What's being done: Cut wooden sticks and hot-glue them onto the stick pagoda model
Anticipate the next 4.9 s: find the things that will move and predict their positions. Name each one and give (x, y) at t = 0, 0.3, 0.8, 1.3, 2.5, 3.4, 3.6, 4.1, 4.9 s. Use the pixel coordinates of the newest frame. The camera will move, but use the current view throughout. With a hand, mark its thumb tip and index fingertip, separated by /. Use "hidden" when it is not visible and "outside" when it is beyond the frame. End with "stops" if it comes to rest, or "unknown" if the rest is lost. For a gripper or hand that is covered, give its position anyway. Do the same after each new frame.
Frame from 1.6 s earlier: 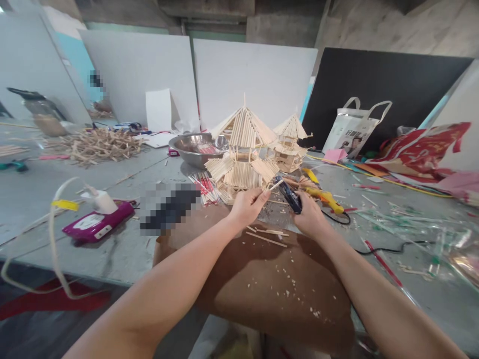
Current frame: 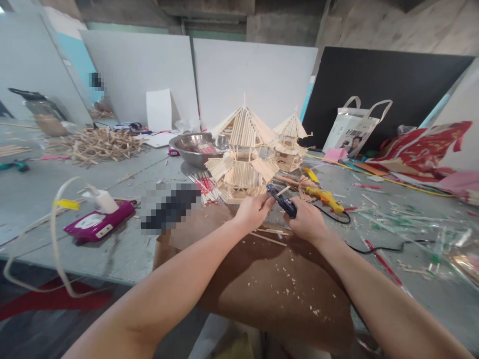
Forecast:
blue-handled cutters: (285, 203) (285, 203) (286, 204) (285, 202) (288, 204) (289, 205) (289, 205) (297, 200) (306, 206)
left hand: (274, 200)/(270, 210) (273, 199)/(273, 204) (278, 201)/(271, 213) (275, 198)/(274, 203) (280, 201)/(273, 213) (279, 202)/(274, 217) (278, 202)/(274, 216) (272, 197)/(267, 212) (276, 212)/(267, 218)
right hand: (288, 214)/(288, 209) (288, 214)/(287, 209) (288, 216)/(285, 205) (288, 213)/(287, 207) (290, 216)/(285, 204) (292, 215)/(285, 198) (292, 214)/(284, 196) (299, 210)/(295, 190) (280, 211)/(279, 214)

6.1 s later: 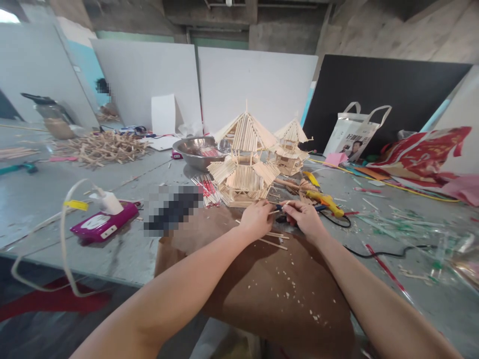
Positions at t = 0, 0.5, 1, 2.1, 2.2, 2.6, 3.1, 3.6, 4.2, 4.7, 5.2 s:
long wooden stick: (273, 212) (267, 213) (261, 214) (261, 214) (261, 214) (261, 214) (261, 214) (261, 214) (261, 214) hidden hidden
short wooden stick piece: hidden (282, 203) (263, 163) (260, 153) (260, 153) hidden hidden hidden (269, 171) (279, 201) (274, 200)
left hand: (274, 216)/(276, 210) (285, 207)/(280, 220) (266, 168)/(262, 175) (262, 148)/(260, 155) (262, 148)/(261, 155) (261, 147)/(261, 154) (262, 147)/(260, 154) (262, 147)/(260, 154) (271, 170)/(267, 178) (278, 205)/(273, 213) (271, 208)/(268, 211)
right hand: (283, 206)/(279, 206) (284, 206)/(279, 207) (285, 206)/(279, 206) (281, 210)/(277, 212) (281, 210)/(277, 212) (281, 210)/(278, 212) (281, 210)/(278, 211) (281, 210)/(278, 212) (303, 196)/(298, 197) (330, 205)/(330, 206) (330, 206)/(329, 214)

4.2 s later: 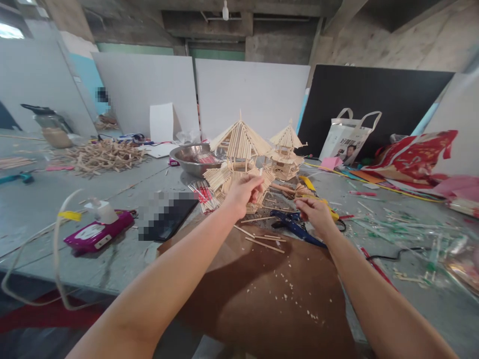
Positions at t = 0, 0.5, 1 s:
yellow hot glue gun: (329, 210) (319, 204) (321, 208)
short wooden stick piece: (263, 178) (274, 207) (270, 207)
left hand: (265, 178)/(261, 185) (274, 211)/(269, 219) (267, 214)/(264, 217)
right hand: (298, 202)/(294, 203) (326, 209)/(326, 210) (327, 211)/(325, 218)

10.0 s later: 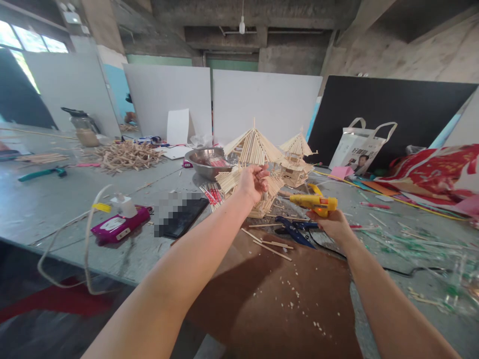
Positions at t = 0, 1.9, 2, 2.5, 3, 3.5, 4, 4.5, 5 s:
yellow hot glue gun: (317, 203) (338, 199) (339, 198) (337, 199) (335, 199) (310, 181) (306, 181) (313, 178) (310, 169)
short wooden stick piece: (263, 170) hidden hidden hidden (279, 179) (282, 182) (286, 186) (289, 189) (283, 180)
left hand: (262, 171)/(267, 167) (298, 217)/(295, 213) unknown
right hand: (305, 214)/(313, 209) (325, 203)/(327, 207) (325, 203)/(327, 207) (324, 203)/(327, 207) (321, 202)/(324, 206) (294, 192)/(298, 189) (291, 190)/(295, 188) (294, 188)/(297, 189) (289, 181)/(293, 180)

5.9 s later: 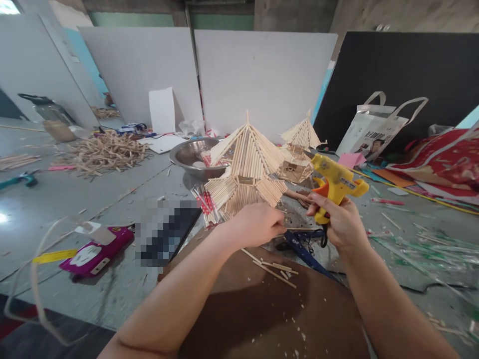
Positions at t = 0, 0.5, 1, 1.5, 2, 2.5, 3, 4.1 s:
yellow hot glue gun: (336, 181) (369, 175) (371, 175) (370, 175) (360, 177) (332, 198) (333, 208) (331, 209)
long wooden stick: (295, 229) (280, 234) (264, 239) (264, 239) (264, 239) hidden hidden hidden
left hand: (283, 228)/(276, 233) (277, 260)/(278, 261) (281, 270)/(283, 272) (284, 279)/(284, 277) (290, 261)/(291, 257) (292, 250)/(288, 252) (291, 252)/(287, 251) (285, 263)/(282, 260)
right hand: (315, 195)/(316, 196) (345, 188)/(347, 187) (347, 187)/(347, 187) (345, 187)/(345, 187) (340, 188)/(342, 188) (327, 203)/(331, 205) (333, 212)/(342, 220) (278, 199)/(281, 194)

